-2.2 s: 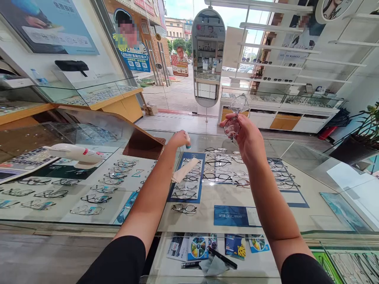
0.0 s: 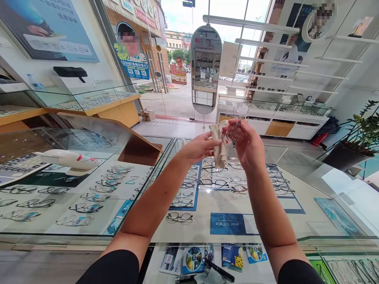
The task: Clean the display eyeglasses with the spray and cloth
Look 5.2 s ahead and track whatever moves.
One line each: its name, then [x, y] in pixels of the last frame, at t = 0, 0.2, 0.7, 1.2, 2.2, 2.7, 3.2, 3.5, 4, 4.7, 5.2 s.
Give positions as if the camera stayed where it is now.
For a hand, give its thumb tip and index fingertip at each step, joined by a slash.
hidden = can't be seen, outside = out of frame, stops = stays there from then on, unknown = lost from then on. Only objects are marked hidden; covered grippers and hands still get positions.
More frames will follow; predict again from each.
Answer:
clear-framed eyeglasses: [238, 123] [248, 120] [255, 118] [244, 121] [225, 135] [226, 135] [222, 140] [221, 143] [219, 146] [222, 148] [222, 150]
beige cleaning cloth: [220, 144] [225, 143] [224, 140] [215, 134] [206, 137] [207, 134] [209, 129] [210, 129] [211, 132] [213, 133] [211, 135]
left hand: [225, 141]/[225, 134] [224, 142]/[226, 141] [220, 135]/[223, 133] [207, 119]/[206, 123] [202, 118]/[211, 121] unknown
right hand: [240, 122]/[229, 123] [252, 119]/[241, 119] [258, 117]/[248, 117] [247, 121]/[237, 122] [227, 139]/[218, 145] [229, 136]/[219, 142] [221, 139]/[212, 144] [219, 140]/[210, 146] [218, 141]/[213, 149] [220, 142]/[215, 150] [218, 145]/[212, 157]

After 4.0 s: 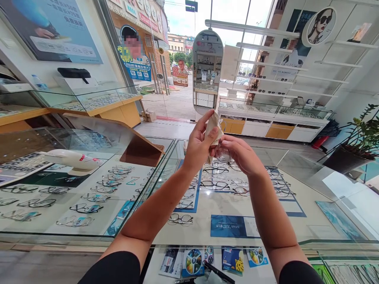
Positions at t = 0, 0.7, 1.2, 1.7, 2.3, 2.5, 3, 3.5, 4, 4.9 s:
clear-framed eyeglasses: [221, 148] [225, 150] [224, 151] [226, 151] [232, 153] [230, 152] [230, 154] [229, 155] [235, 154] [229, 153]
beige cleaning cloth: [213, 134] [215, 134] [213, 137] [216, 139] [215, 140] [215, 139] [216, 139] [216, 143] [218, 145] [215, 141]
left hand: [220, 126]/[212, 112] [224, 132]/[221, 133] [222, 129]/[218, 139] [215, 123]/[214, 137] [226, 141]/[222, 136] [227, 137]/[221, 138] [228, 133]/[222, 137] [220, 125]/[215, 145] [227, 140]/[223, 139] [214, 125]/[215, 142]
right hand: [221, 142]/[215, 150] [223, 143]/[217, 152] [220, 147]/[214, 158] [223, 144]/[216, 152] [226, 141]/[222, 149] [225, 143]/[220, 151] [224, 143]/[222, 153] [223, 146]/[219, 157] [230, 141]/[226, 153] [222, 146]/[219, 159]

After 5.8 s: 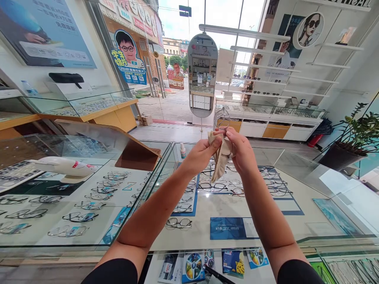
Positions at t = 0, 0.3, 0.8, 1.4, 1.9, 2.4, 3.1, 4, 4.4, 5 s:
clear-framed eyeglasses: [223, 127] [222, 124] [224, 125] [225, 125] [225, 125] [228, 123] [226, 124] [227, 124] [225, 126] [235, 132]
beige cleaning cloth: [221, 155] [220, 154] [218, 146] [221, 146] [221, 151] [222, 147] [219, 148] [220, 151] [217, 146] [192, 134]
left hand: [225, 138]/[226, 152] [228, 139]/[224, 150] [229, 140]/[229, 139] [234, 143]/[231, 139] [227, 138]/[227, 142] [236, 145]/[230, 136] [235, 148]/[229, 140] [232, 149]/[228, 145] [229, 137]/[224, 148] [204, 124]/[200, 137]

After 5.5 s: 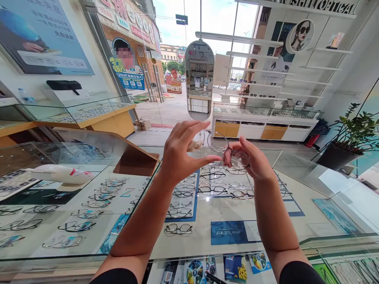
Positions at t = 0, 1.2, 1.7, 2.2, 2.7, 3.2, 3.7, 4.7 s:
clear-framed eyeglasses: [228, 151] [219, 145] [216, 132] [220, 128] [221, 128] [216, 125] stops
beige cleaning cloth: [194, 146] [184, 147] [180, 141] [180, 140] [183, 141] [179, 139] [180, 141] [182, 143]
left hand: [221, 158]/[211, 126] [216, 154]/[201, 131] [211, 142]/[194, 126] [208, 136]/[194, 121] [211, 138]/[194, 123] [207, 134]/[191, 118] [207, 135]/[189, 117] [209, 137]/[193, 120]
right hand: [242, 132]/[228, 163] [241, 141]/[232, 138] [228, 144]/[235, 127] [233, 139]/[241, 122] [233, 140]/[247, 120] [231, 138]/[242, 123] [232, 137]/[245, 123] [232, 138]/[237, 122]

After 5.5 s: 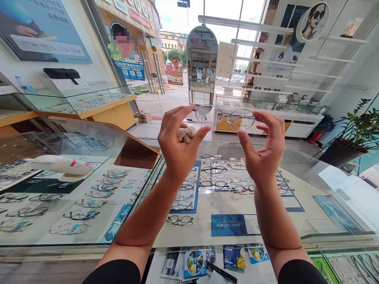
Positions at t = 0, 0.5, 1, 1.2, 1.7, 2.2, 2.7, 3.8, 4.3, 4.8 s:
left hand: [213, 128]/[196, 106] [212, 128]/[191, 107] [213, 125]/[191, 106] [213, 126]/[194, 107] [214, 128]/[191, 109] [214, 130]/[190, 109] [215, 130]/[189, 109] [211, 131]/[184, 107] [214, 128]/[190, 107] [214, 127]/[194, 110]
right hand: [241, 132]/[251, 113] [238, 134]/[248, 114] [237, 134]/[247, 116] [237, 133]/[246, 116] [238, 135]/[247, 114] [235, 135]/[243, 115] [235, 135]/[243, 116] [254, 129]/[251, 116] [255, 127]/[251, 119] [255, 128]/[251, 121]

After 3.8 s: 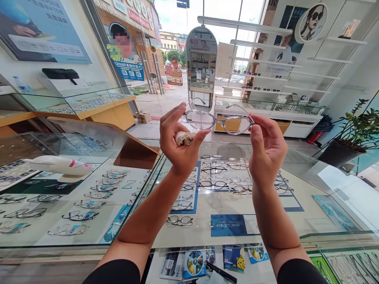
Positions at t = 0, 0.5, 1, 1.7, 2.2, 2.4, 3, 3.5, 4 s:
clear-framed eyeglasses: [217, 121] [219, 121] [221, 122] [222, 123] [221, 122] [220, 122] [219, 123] [220, 125] [221, 135]
beige cleaning cloth: [184, 139] [187, 136] [189, 135] [190, 137] [192, 137] [191, 137] [190, 139] [191, 137] [198, 142]
left hand: [210, 131]/[184, 108] [213, 129]/[190, 107] [214, 127]/[194, 110] [216, 131]/[195, 110] [216, 132]/[193, 106] [216, 132]/[192, 107] [215, 131]/[189, 108] [218, 133]/[197, 105] [222, 144]/[217, 113]
right hand: [253, 129]/[250, 117] [254, 128]/[250, 119] [254, 128]/[250, 121] [255, 127]/[252, 123] [254, 128]/[251, 125] [253, 129]/[249, 125] [251, 127]/[246, 125] [244, 130]/[241, 125] [227, 141]/[224, 142]

